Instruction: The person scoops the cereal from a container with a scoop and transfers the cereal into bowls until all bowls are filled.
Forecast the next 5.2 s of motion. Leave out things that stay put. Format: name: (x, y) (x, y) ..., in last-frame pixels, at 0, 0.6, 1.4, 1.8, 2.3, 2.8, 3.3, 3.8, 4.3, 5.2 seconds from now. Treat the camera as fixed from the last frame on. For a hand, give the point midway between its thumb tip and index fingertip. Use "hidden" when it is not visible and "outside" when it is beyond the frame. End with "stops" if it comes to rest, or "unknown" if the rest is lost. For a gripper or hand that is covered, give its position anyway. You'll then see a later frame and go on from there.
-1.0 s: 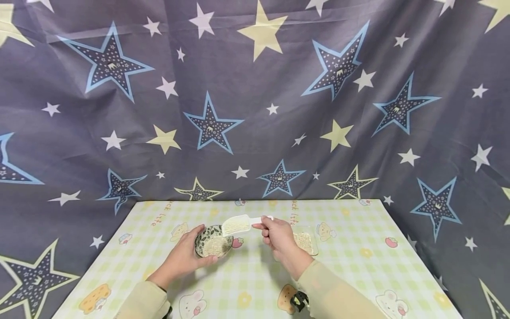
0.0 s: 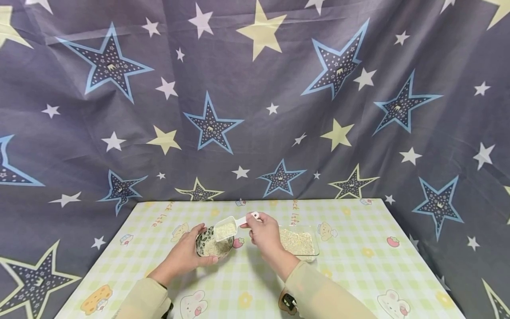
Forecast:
white plastic scoop: (231, 226) (228, 223) (222, 229) (243, 222) (308, 217) (312, 229) (308, 230) (306, 232) (304, 234) (304, 237)
right hand: (240, 216) (231, 212) (222, 229) (249, 214) (315, 208) (313, 219) (307, 221) (310, 220) (310, 224) (316, 230)

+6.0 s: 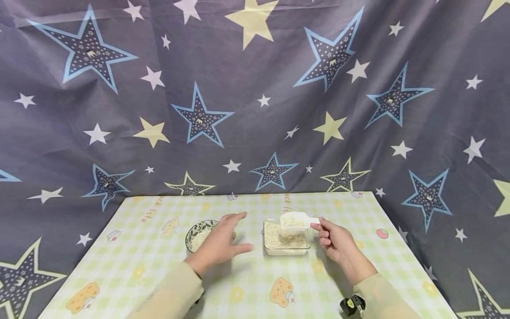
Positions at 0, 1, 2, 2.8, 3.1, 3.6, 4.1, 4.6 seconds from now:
white plastic scoop: (300, 221) (227, 219) (278, 209) (279, 230) (287, 231) (301, 231) (293, 233) (301, 228)
left hand: (243, 228) (196, 235) (210, 232) unknown
right hand: (312, 216) (234, 207) (285, 199) (286, 217) (288, 219) (304, 219) (302, 226) (316, 225)

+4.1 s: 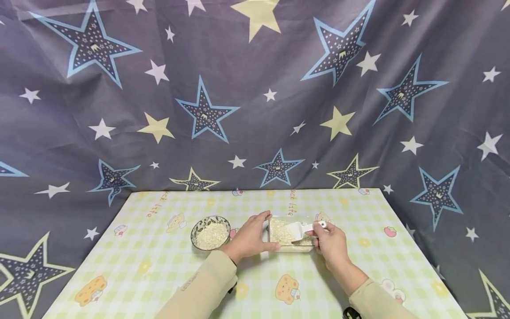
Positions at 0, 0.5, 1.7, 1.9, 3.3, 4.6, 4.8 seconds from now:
white plastic scoop: (299, 230) (307, 225) (248, 213) (231, 219) (308, 213) (299, 225) (299, 228)
left hand: (269, 227) (269, 227) (199, 232) (199, 231) (234, 227) (268, 227) (268, 226)
right hand: (307, 223) (321, 222) (261, 206) (242, 207) (316, 203) (303, 212) (303, 218)

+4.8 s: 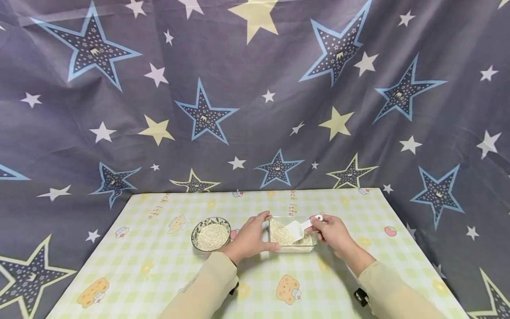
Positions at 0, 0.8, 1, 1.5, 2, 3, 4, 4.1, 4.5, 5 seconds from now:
white plastic scoop: (299, 229) (308, 222) (307, 217) (304, 214) (271, 211) (221, 224) (245, 215) (263, 212) (315, 215) (308, 227)
left hand: (268, 227) (268, 227) (268, 227) (247, 224) (203, 231) (203, 231) (203, 231) (204, 229) (245, 228) (267, 226)
right hand: (303, 218) (320, 218) (319, 216) (316, 211) (284, 205) (229, 210) (253, 204) (272, 201) (321, 203) (309, 212)

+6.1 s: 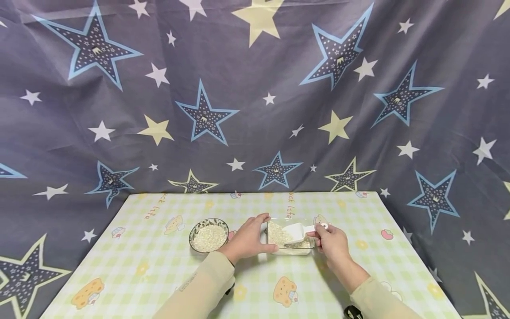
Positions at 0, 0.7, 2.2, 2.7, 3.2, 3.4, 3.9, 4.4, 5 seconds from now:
white plastic scoop: (298, 232) (304, 221) (259, 214) (232, 217) (220, 221) (214, 222) (245, 209) (309, 216) (305, 223)
left hand: (266, 228) (266, 229) (198, 233) (199, 232) (201, 231) (201, 231) (201, 231) (219, 229) (266, 229)
right hand: (308, 226) (318, 221) (272, 207) (243, 207) (221, 211) (213, 221) (256, 198) (319, 206) (312, 210)

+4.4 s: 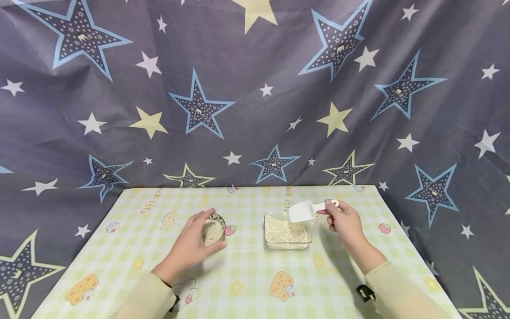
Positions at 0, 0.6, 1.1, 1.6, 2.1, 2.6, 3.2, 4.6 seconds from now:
white plastic scoop: (307, 211) (302, 218) (294, 220) (293, 226) (290, 230) (297, 224) (302, 216) (300, 214)
left hand: (215, 225) (263, 224) (263, 223) (264, 223) (264, 224) (264, 224) (264, 225) (230, 218)
right hand: (317, 201) (310, 205) (300, 208) (298, 213) (298, 221) (310, 218) (316, 215) (313, 211)

